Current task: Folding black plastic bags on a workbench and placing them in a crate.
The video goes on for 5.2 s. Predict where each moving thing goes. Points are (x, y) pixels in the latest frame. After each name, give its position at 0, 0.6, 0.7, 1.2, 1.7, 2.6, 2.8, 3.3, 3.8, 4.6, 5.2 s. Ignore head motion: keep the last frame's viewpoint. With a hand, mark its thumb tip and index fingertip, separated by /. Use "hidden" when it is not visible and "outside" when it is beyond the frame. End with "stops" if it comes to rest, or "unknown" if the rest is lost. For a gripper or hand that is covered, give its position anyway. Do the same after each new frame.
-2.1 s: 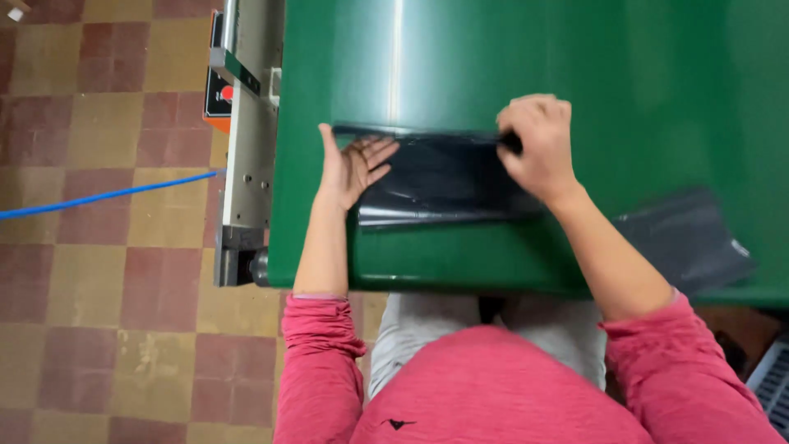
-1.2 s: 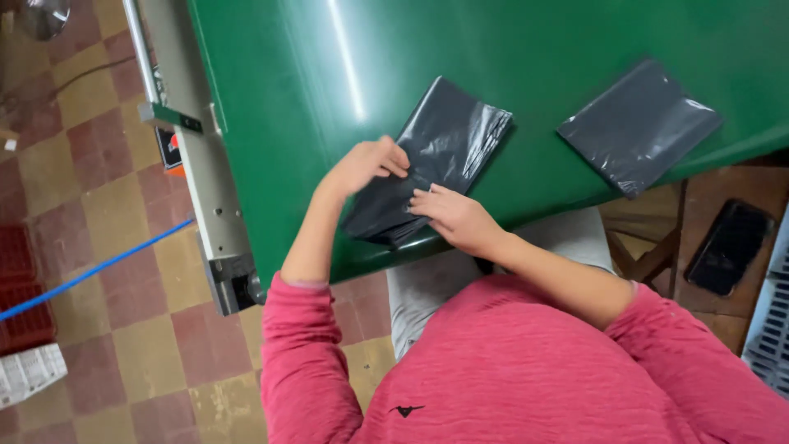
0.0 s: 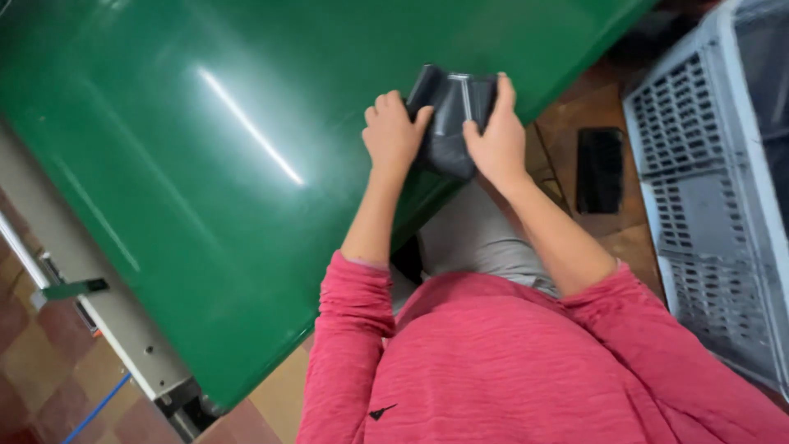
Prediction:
black plastic bag: (451, 120) outside outside outside outside outside outside hidden hidden hidden hidden
black plastic bag: (454, 133) (775, 112) outside outside hidden hidden hidden hidden hidden hidden hidden
black plastic bag: hidden hidden hidden hidden outside (410, 153) (425, 129) (394, 119) (381, 133) (410, 124) (455, 132)
left hand: (431, 111)/(400, 99) (521, 169)/(512, 140) (466, 181)/(449, 164) (450, 203)/(439, 188) (452, 244)/(434, 205) (425, 254)/(428, 231) (337, 148)/(329, 142) (323, 125)/(316, 131) (383, 158)/(368, 137) (362, 144)/(335, 122) (425, 223)/(412, 204)
right hand: (468, 124)/(509, 73) outside outside outside unknown

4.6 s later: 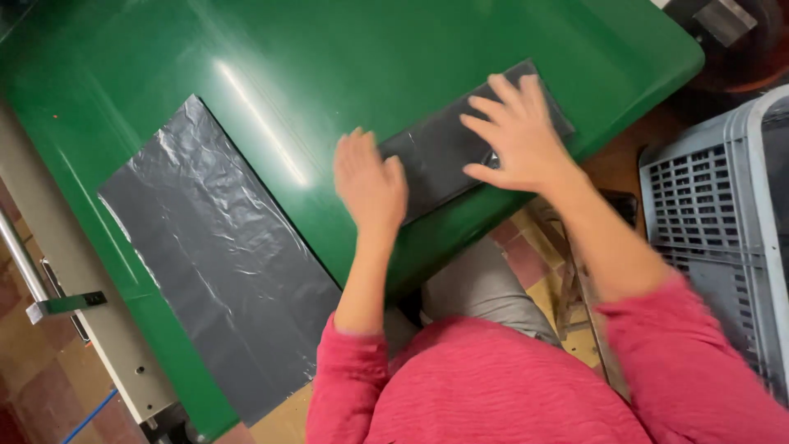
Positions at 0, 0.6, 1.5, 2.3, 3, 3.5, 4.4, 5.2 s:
black plastic bag: (454, 148) (503, 163) (385, 323) stops
black plastic bag: (219, 257) (219, 257) (219, 257) (186, 381) (252, 299) (255, 284) (206, 339) (260, 292)
left hand: (393, 159)/(368, 134) (449, 247)/(438, 226) (438, 267)/(411, 257) outside (151, 296)/(147, 293) (163, 283)/(132, 278) (202, 390)/(154, 375) (213, 277)/(235, 276)
right hand: (466, 168)/(465, 121) (475, 237)/(464, 193) (522, 262)/(533, 240) (325, 424)/(290, 429) (268, 209)/(264, 203) (264, 218)/(260, 197) (293, 299)/(283, 298) (295, 295)/(285, 287)

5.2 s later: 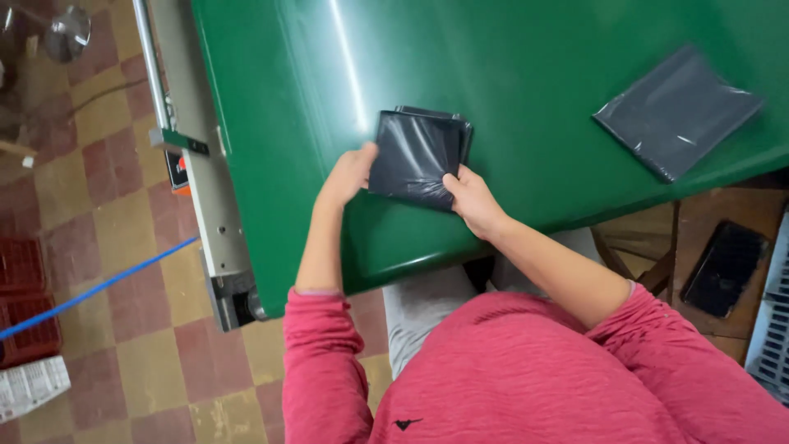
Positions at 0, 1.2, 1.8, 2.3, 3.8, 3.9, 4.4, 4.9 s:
black plastic bag: (678, 113) (672, 131) outside outside hidden hidden hidden hidden
black plastic bag: (419, 158) (781, 90) outside outside outside stops
black plastic bag: hidden hidden hidden hidden (593, 139) (572, 139) (585, 139) (571, 138)
left hand: (368, 141)/(380, 151) (650, 102)/(624, 88) outside (683, 265)/(692, 248) (510, 94)/(499, 85) (497, 100)/(481, 93) (501, 105)/(487, 102) (481, 118)/(519, 123)
right hand: (444, 175)/(433, 167) (699, 125)/(762, 96) outside outside (666, 137)/(695, 113) (656, 154)/(691, 128) (622, 78)/(631, 35) (611, 78)/(618, 64)

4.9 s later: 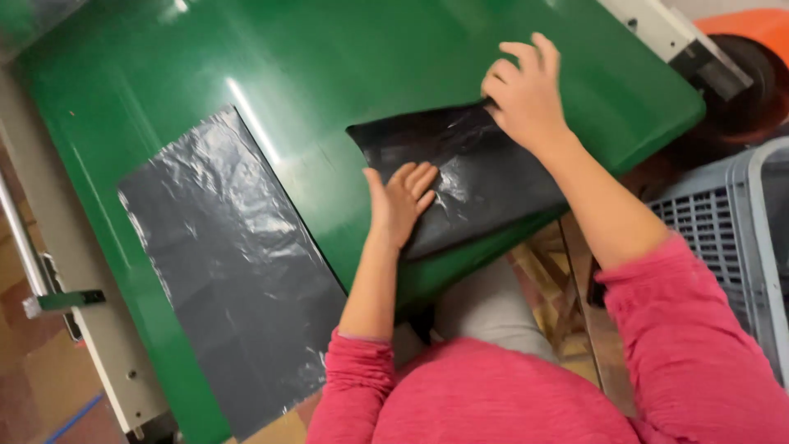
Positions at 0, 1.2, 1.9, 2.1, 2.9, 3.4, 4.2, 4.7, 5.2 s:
black plastic bag: (462, 179) (497, 191) (476, 200) (469, 234) stops
black plastic bag: (232, 265) (232, 265) (232, 265) (232, 265) (120, 383) (244, 257) (228, 257) (235, 265) (288, 241)
left hand: (373, 167)/(417, 161) (442, 258)/(433, 250) (447, 185)/(425, 184) (431, 212)/(403, 194) (210, 439)/(204, 417) (180, 220)/(174, 217) (135, 258)/(203, 237) (233, 327)/(221, 321) (232, 234)/(267, 252)
right hand: (491, 112)/(493, 100) (467, 265)/(460, 227) (502, 219)/(489, 210) (493, 238)/(512, 216) (358, 363)/(331, 362) (291, 162)/(291, 154) (284, 213)/(272, 210) (298, 283)/(270, 269) (321, 265)/(318, 260)

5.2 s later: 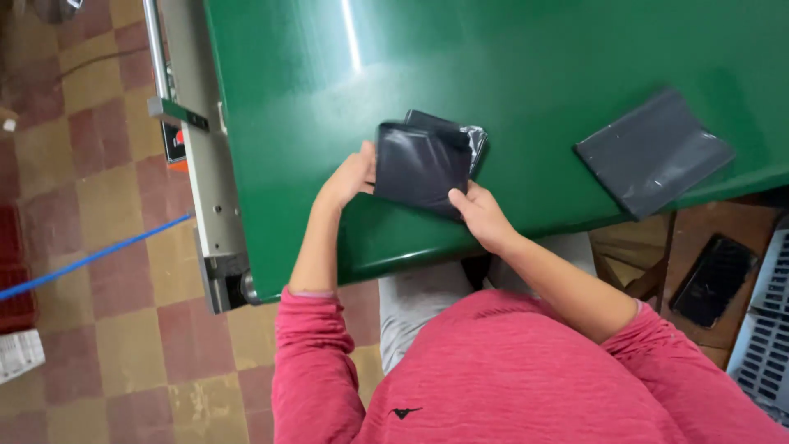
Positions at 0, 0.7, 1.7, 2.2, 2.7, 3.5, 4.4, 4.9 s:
black plastic bag: (653, 153) (653, 153) (617, 167) outside hidden hidden hidden hidden
black plastic bag: (425, 163) (658, 159) (788, 188) outside outside stops
black plastic bag: hidden hidden hidden hidden outside (667, 118) (632, 143) (625, 139)
left hand: (372, 144)/(393, 172) (626, 149)/(614, 138) outside (585, 198)/(585, 183) (607, 261)/(607, 221) (611, 283)/(637, 243) (553, 89)/(541, 85) (593, 109)/(576, 102)
right hand: (446, 196)/(441, 192) (683, 180)/(733, 162) outside outside outside (688, 267)/(680, 254) (726, 88)/(765, 54) (677, 73)/(679, 51)

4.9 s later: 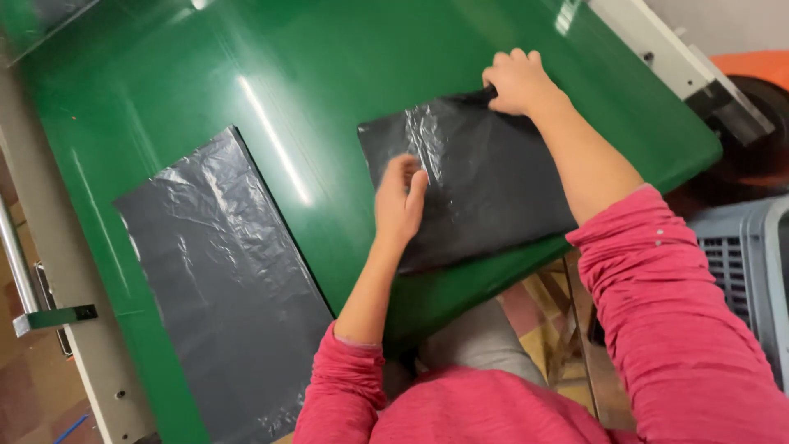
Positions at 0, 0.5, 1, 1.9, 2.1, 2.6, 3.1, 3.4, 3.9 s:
black plastic bag: (462, 179) (470, 198) (480, 203) (474, 224) (473, 251) stops
black plastic bag: (222, 286) (222, 286) (222, 286) (222, 286) (222, 286) (188, 308) (187, 369) (256, 303) (267, 283)
left hand: (414, 165)/(402, 158) (341, 191)/(394, 183) (417, 264)/(410, 247) (439, 206)/(421, 213) (425, 266)/(398, 243) (200, 408)/(168, 394) outside (168, 279)/(162, 275) (196, 262)/(161, 247)
right hand: (495, 109)/(492, 89) (547, 195)/(540, 189) (455, 276)/(449, 238) (500, 247)/(498, 237) (477, 276)/(496, 270) (295, 383)/(263, 377) (353, 386)/(339, 372) (308, 225)/(311, 217) (299, 216)/(298, 191)

